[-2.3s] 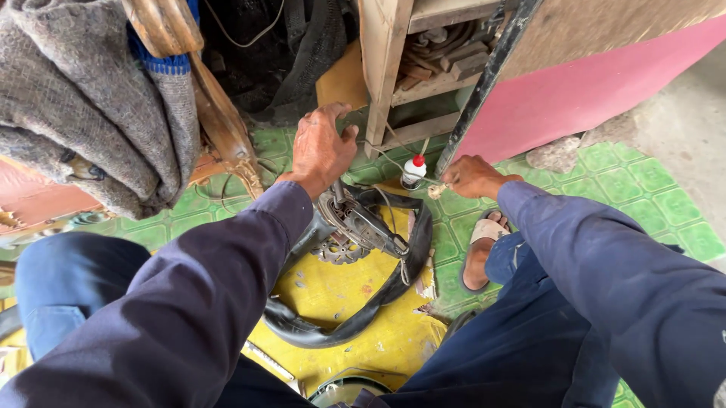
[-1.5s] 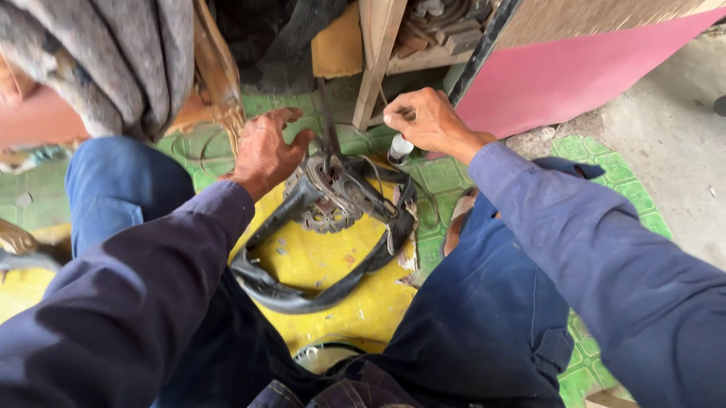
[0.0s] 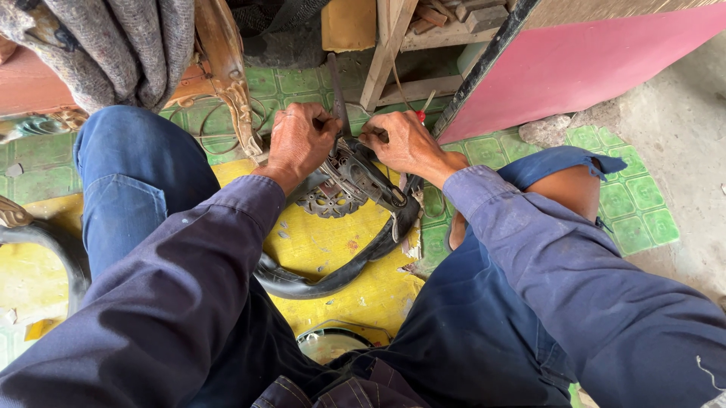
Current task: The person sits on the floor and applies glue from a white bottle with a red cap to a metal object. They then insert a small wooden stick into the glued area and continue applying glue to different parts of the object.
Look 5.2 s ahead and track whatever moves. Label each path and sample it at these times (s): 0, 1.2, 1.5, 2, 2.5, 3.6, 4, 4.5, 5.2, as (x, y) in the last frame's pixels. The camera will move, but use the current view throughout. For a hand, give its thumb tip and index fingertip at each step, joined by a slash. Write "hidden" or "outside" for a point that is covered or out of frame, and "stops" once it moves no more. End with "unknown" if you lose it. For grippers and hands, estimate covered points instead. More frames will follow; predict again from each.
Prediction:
left hand: (339, 124)/(331, 126) (355, 158)/(344, 121) (358, 169)/(345, 125) (356, 175)/(345, 127) stops
right hand: (367, 137)/(363, 132) (372, 143)/(352, 124) (367, 145)/(350, 129) stops

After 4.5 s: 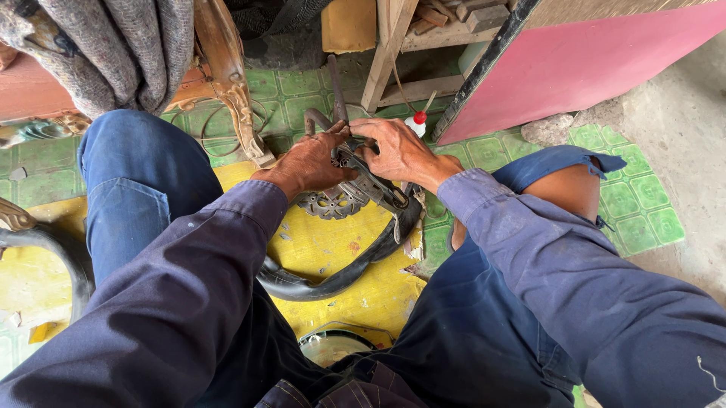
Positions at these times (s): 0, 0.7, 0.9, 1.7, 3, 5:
metal tire patch press with disc base: (354, 178) (355, 179) (354, 178) (354, 177) (354, 179) (357, 194)

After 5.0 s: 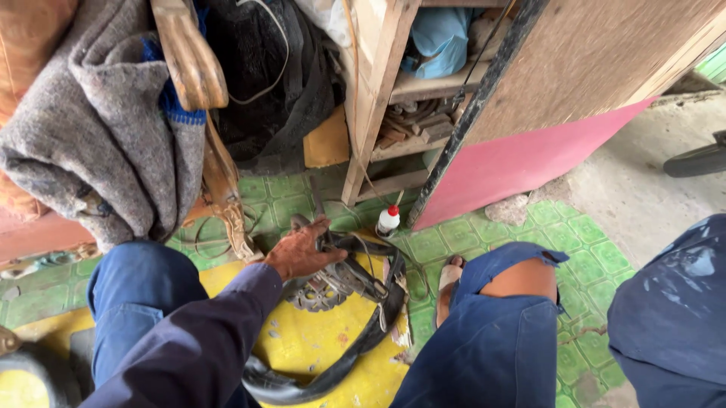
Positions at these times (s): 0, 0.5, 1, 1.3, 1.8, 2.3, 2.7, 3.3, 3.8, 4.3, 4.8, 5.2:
metal tire patch press with disc base: (340, 273) (338, 275) (346, 268) (347, 265) (340, 267) (334, 271) (329, 259) (329, 259) (329, 259) (321, 260) (316, 267) (325, 286)
left hand: (344, 259)/(325, 222) (348, 258)/(330, 220) (350, 260)/(333, 217) (350, 261)/(329, 212) (351, 265)/(328, 215) (347, 270)/(332, 215) (322, 245)/(320, 238) (285, 227)/(275, 234) (283, 217)/(278, 221) (281, 216)/(274, 219) (280, 226)/(273, 229) (292, 229)/(283, 230)

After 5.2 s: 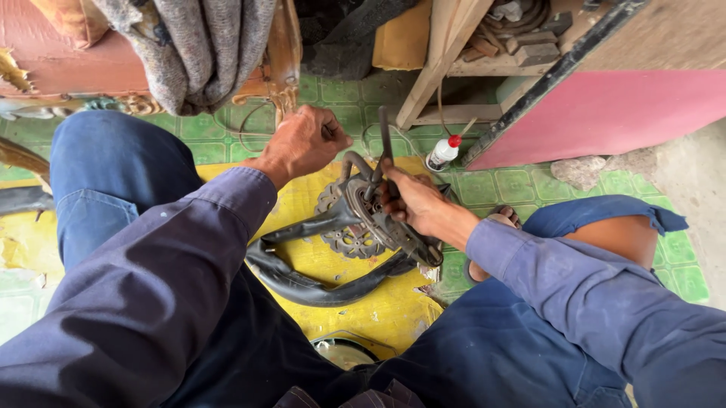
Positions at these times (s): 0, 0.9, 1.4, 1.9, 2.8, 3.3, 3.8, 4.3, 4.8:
left hand: (348, 143)/(337, 143) (391, 195)/(370, 165) (365, 180)/(353, 164) (323, 115)/(322, 131) (335, 121)/(332, 134) stops
right hand: (383, 160)/(382, 187) (382, 154)/(373, 137) (425, 142)/(427, 152) (487, 121)/(475, 139) (436, 155)/(436, 160) stops

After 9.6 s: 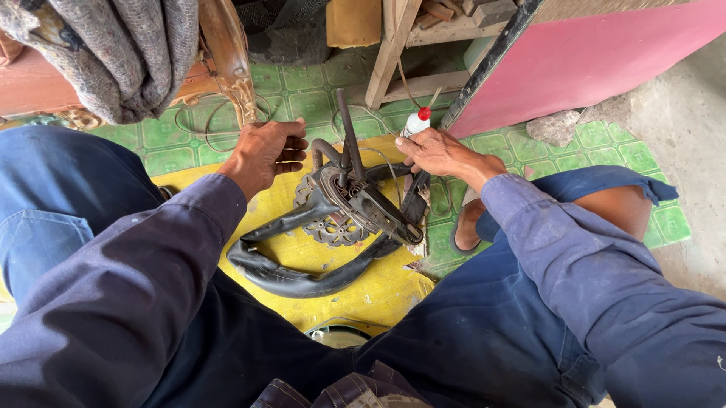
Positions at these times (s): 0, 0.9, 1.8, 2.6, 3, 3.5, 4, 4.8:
left hand: (302, 122)/(300, 135) (303, 124)/(301, 136) (302, 124)/(300, 137) (304, 124)/(302, 137) (304, 125)/(302, 138) (307, 127)/(307, 140) (349, 164)/(329, 130) (356, 180)/(340, 137)
right hand: (400, 141)/(406, 152) (399, 142)/(406, 153) (398, 142)/(406, 154) (399, 142)/(406, 153) (399, 143)/(405, 155) (397, 143)/(405, 157) (381, 149)/(383, 145) (391, 144)/(397, 153)

